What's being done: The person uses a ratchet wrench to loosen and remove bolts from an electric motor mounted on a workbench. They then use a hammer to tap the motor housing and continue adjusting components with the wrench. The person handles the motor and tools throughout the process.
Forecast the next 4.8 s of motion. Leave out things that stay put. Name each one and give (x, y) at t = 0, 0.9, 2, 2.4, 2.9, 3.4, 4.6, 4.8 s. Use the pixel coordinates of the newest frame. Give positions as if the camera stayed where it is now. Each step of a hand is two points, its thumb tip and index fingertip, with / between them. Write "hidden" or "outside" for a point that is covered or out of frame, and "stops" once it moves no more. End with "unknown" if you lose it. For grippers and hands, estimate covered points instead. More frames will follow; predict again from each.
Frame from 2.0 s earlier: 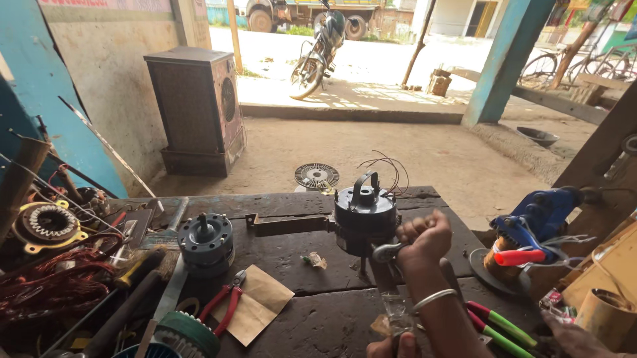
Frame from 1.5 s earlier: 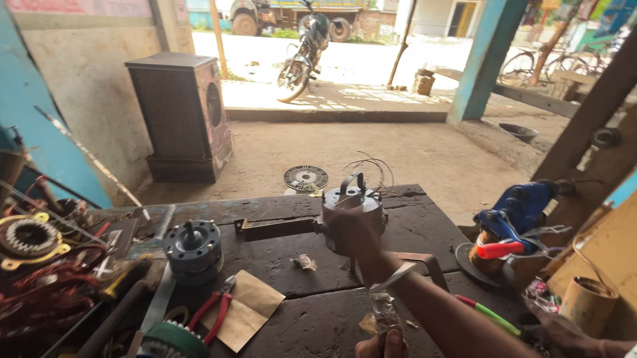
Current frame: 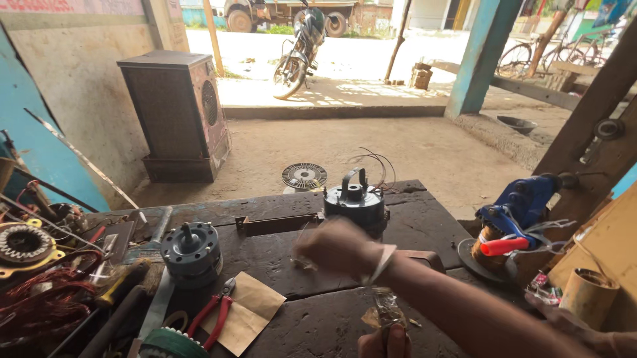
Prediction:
ratchet wrench: hidden (374, 242) (361, 243) (367, 235) (381, 236) (399, 237) (437, 331) (425, 289)
bent metal bracket with tape: (387, 303) (381, 297) (379, 310) (380, 291) (378, 303) (381, 288) (371, 262) (372, 267)
left hand: (398, 306)/(407, 327) (395, 308)/(406, 330) (398, 300)/(408, 319) (395, 296)/(398, 329) (396, 299)/(403, 330) (395, 303)/(401, 335) (375, 274)/(388, 316) (383, 283)/(392, 324)
right hand: (320, 243)/(330, 248) (398, 198)/(394, 192) (319, 277)/(328, 276) (382, 172)/(381, 186) (320, 244)/(324, 243) (425, 182)/(426, 203) (479, 257)/(472, 282) (487, 223)/(475, 251)

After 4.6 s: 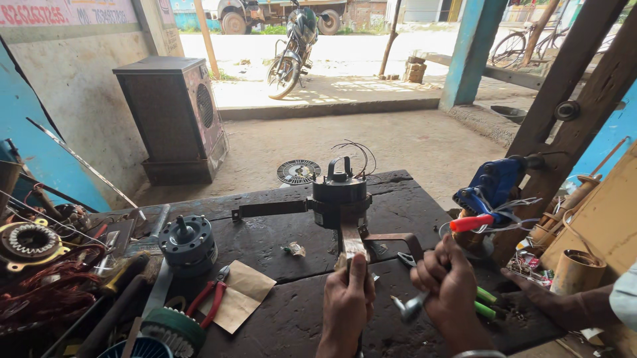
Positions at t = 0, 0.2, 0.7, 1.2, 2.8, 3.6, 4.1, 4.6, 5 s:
black electric motor with wires: (339, 199) (337, 201) (334, 207) stops
ratchet wrench: (415, 304) (402, 266) (362, 234) (360, 245) (360, 245) (359, 254) (358, 254) (365, 263) (371, 271)
bent metal bracket with tape: (352, 244) (353, 248) (357, 269) (355, 287) (352, 289) (352, 293) (352, 292) (346, 309) (351, 289)
bent rusty metal bracket: (271, 209) (267, 212) (264, 219) stops
left hand: (355, 254)/(368, 292) (363, 262)/(373, 298) (371, 286)/(378, 318) (367, 304)/(373, 334) (363, 310)/(369, 341) (362, 311)/(369, 339) (364, 308)/(372, 333) stops
right hand: (452, 235)/(446, 257) (457, 202)/(446, 228) (411, 181)/(404, 204) (414, 205)/(406, 223) (362, 196)/(358, 196) (411, 235)/(405, 253) (407, 241)/(403, 256) (264, 264)/(286, 266) (370, 228)/(367, 222)

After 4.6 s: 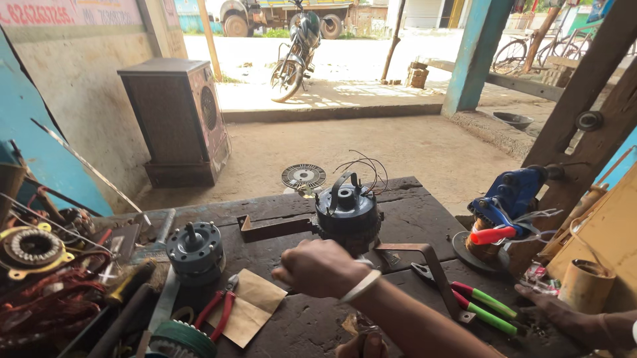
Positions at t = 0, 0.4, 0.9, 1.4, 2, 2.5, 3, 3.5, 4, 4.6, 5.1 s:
ratchet wrench: (377, 272) (385, 280) (397, 294) stops
bent metal bracket with tape: (360, 322) (366, 300) (360, 301) (360, 303) (359, 299) (360, 299) (360, 298) (360, 302) (354, 301) (350, 313) (415, 326)
small bolt: hidden hidden hidden hidden hidden hidden hidden (397, 257) (402, 272) (407, 290) (407, 290)
left hand: (376, 320)/(383, 350) (378, 319)/(384, 351) (374, 319)/(381, 351) (375, 315)/(381, 351) (371, 302)/(377, 310) (374, 301)/(382, 320) (373, 305)/(378, 329) (369, 333)/outside (359, 334)/outside (358, 352)/outside outside
right hand: (275, 274)/(297, 276) (382, 237)/(379, 231) (354, 255)/(351, 250) (356, 258)/(353, 253) (354, 255)/(355, 250) (354, 253)/(352, 246) (353, 254)/(348, 248) (398, 261)/(402, 262) (403, 279)/(403, 276) (360, 210)/(370, 187) (357, 219)/(369, 195)

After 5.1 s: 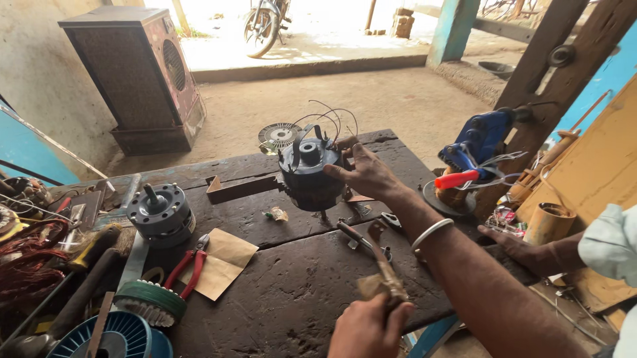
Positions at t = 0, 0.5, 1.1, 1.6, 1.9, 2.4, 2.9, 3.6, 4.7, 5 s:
black electric motor with wires: (312, 174) (311, 174) (312, 175) (312, 174) (314, 169) (327, 169) (339, 179) (320, 174) (318, 189) (322, 195)
bent metal bracket with tape: (384, 268) (413, 261) (378, 209) hidden hidden hidden (426, 207) stops
bent rusty metal bracket: (243, 189) (241, 190) (241, 191) (243, 187) (250, 181) (263, 170) (283, 212) (305, 236) (323, 264) (331, 276)
left hand: (407, 305)/(395, 314) (445, 289)/(439, 289) (419, 213)/(407, 208) (427, 259)/(428, 233) (259, 189)/(240, 167) (271, 169)/(258, 163) (286, 229)/(256, 238) (303, 249)/(308, 250) (334, 295)/(323, 279) (345, 306)/(330, 285)
right hand: (326, 171)/(339, 147) (325, 171)/(337, 146) (323, 172)/(337, 146) (325, 170)/(340, 146) (330, 160)/(340, 142) (340, 162)/(357, 140) (359, 161)/(367, 146) (328, 138)/(322, 131) (338, 155)/(323, 149) (342, 157)/(326, 150)

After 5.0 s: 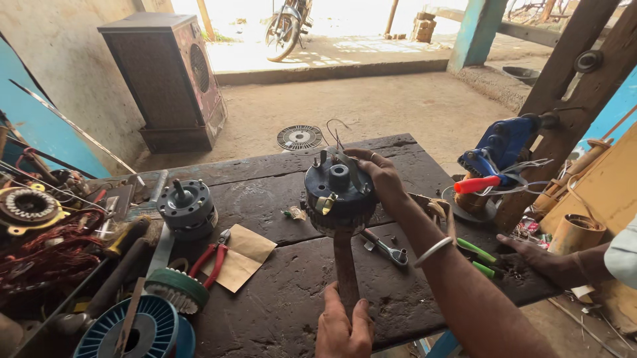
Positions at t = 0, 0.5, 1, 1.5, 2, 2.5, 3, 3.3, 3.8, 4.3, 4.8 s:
black electric motor with wires: (340, 196) (341, 202) (335, 198) (368, 199) (397, 222) (409, 222) stops
ratchet wrench: (385, 248) (385, 248) (385, 248) (392, 257) (430, 314) (444, 353) (430, 329) (459, 325) (424, 280) (392, 264) (394, 260)
bent rusty metal bracket: (346, 276) (347, 284) (345, 280) (368, 281) (383, 294) (385, 281) (374, 283) (371, 283) (370, 296) stops
left hand: (360, 306)/(345, 285) (361, 318)/(348, 295) (355, 304)/(338, 282) (378, 312)/(365, 290) (385, 326)/(372, 300) (388, 309)/(372, 293) (372, 317)/(358, 284) (370, 312)/(358, 279) (379, 332)/(362, 313) (376, 325)/(354, 323) (370, 323)/(352, 323)
right hand: (361, 160)/(345, 152) (369, 168)/(355, 156) (396, 273)/(399, 244) (397, 264)/(402, 255) (436, 326)/(440, 315) (472, 327)/(460, 318) (455, 318)/(442, 305) (485, 313)/(454, 296) (434, 294)/(415, 286) (396, 281)/(398, 265) (393, 278)/(392, 271)

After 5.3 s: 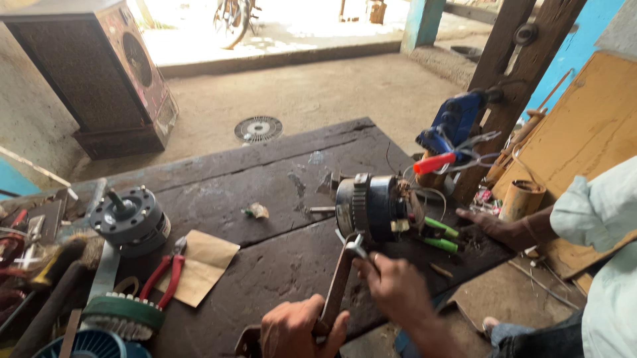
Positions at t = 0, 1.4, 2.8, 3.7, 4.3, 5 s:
black electric motor with wires: (370, 208) (371, 210) (373, 205) (377, 201) stops
ratchet wrench: (358, 251) (371, 264) (368, 255) (353, 262) (358, 260) (356, 256)
bent rusty metal bracket: (335, 290) (349, 284) (347, 277) (346, 289) (343, 285) (346, 283)
left hand: (343, 312)/(319, 325) (347, 314)/(338, 291) (349, 294)/(339, 285) (339, 323)/(331, 294) (346, 306)/(334, 293) (343, 310)/(336, 289)
right hand: (358, 257)/(365, 269) (382, 264)/(420, 264) (374, 263)/(402, 261) (327, 212)/(333, 212) (318, 225)/(340, 222) (317, 219)/(339, 221)

